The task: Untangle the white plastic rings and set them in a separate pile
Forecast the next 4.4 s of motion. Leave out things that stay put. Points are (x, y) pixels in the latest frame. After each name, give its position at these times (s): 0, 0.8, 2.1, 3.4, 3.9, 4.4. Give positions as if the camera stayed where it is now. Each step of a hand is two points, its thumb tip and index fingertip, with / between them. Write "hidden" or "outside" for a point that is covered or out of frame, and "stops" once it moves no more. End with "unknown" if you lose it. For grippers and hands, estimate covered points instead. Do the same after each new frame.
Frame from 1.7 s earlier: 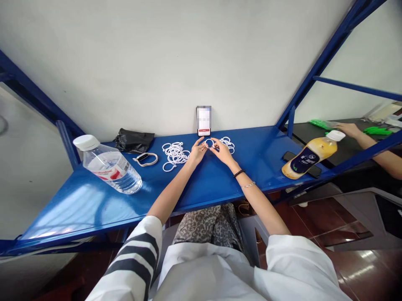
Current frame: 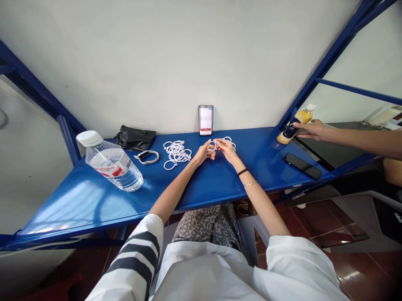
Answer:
left hand: (211, 137)/(216, 149) (212, 138)/(215, 149) (214, 145)/(211, 152) (217, 146)/(214, 148) (211, 146)/(212, 147) (208, 145)/(210, 146)
right hand: (216, 143)/(213, 141) (218, 141)/(217, 143) (216, 146)/(218, 149) (217, 147)/(216, 149) (216, 150)/(213, 137) (210, 146)/(210, 138)

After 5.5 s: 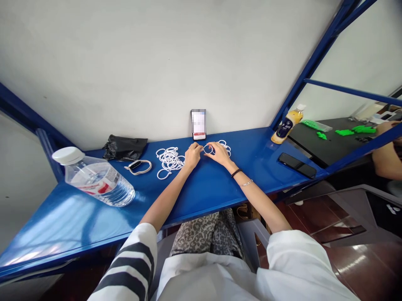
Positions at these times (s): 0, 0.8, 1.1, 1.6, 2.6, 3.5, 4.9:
left hand: (201, 148)/(204, 149) (204, 148)/(204, 149) (204, 148)/(204, 149) (202, 148)/(203, 147) (207, 148)/(206, 151) stops
right hand: (204, 153)/(205, 145) (209, 150)/(206, 142) (207, 150)/(205, 142) (210, 145)/(210, 149) (208, 145)/(209, 153) (210, 147)/(214, 159) (209, 149)/(210, 154)

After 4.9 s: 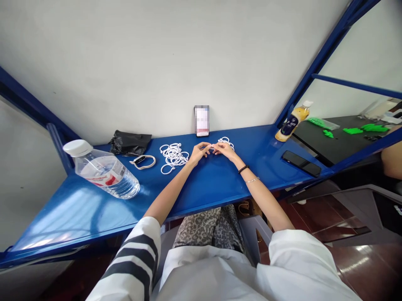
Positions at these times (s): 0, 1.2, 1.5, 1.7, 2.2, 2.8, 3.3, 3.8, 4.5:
right hand: (213, 145)/(213, 150) (211, 149)/(211, 144) (210, 150)/(210, 143) (210, 150)/(210, 143) (208, 150)/(210, 145) (211, 145)/(212, 140) stops

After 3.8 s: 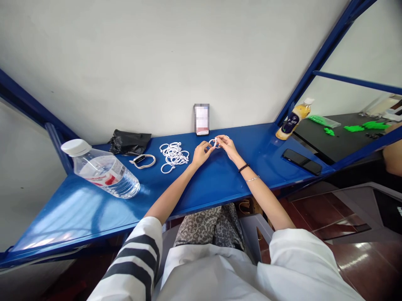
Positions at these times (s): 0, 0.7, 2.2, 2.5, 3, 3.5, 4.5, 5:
left hand: (215, 147)/(212, 149) (216, 148)/(211, 144) (215, 149)/(209, 143) (215, 149)/(208, 145) (217, 150)/(210, 144) (217, 149)/(212, 145) (213, 143)/(211, 149) (207, 139)/(208, 153)
right hand: (217, 138)/(216, 139) (218, 139)/(216, 139) (215, 142)/(213, 140) (215, 141)/(212, 139) (214, 142)/(213, 140) (213, 144)/(214, 142) (214, 142)/(213, 143) (211, 144)/(212, 147)

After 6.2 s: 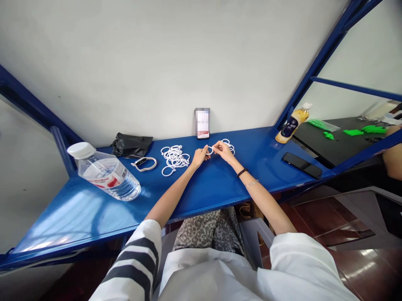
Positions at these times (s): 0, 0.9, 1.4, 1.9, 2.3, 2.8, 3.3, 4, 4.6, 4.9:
left hand: (208, 144)/(210, 158) (213, 150)/(212, 156) (213, 151)/(211, 158) (213, 149)/(213, 157) (212, 149)/(213, 157) (212, 149)/(213, 157) (210, 146)/(210, 155) (213, 149)/(211, 151) (215, 151)/(211, 144) (215, 151)/(211, 144)

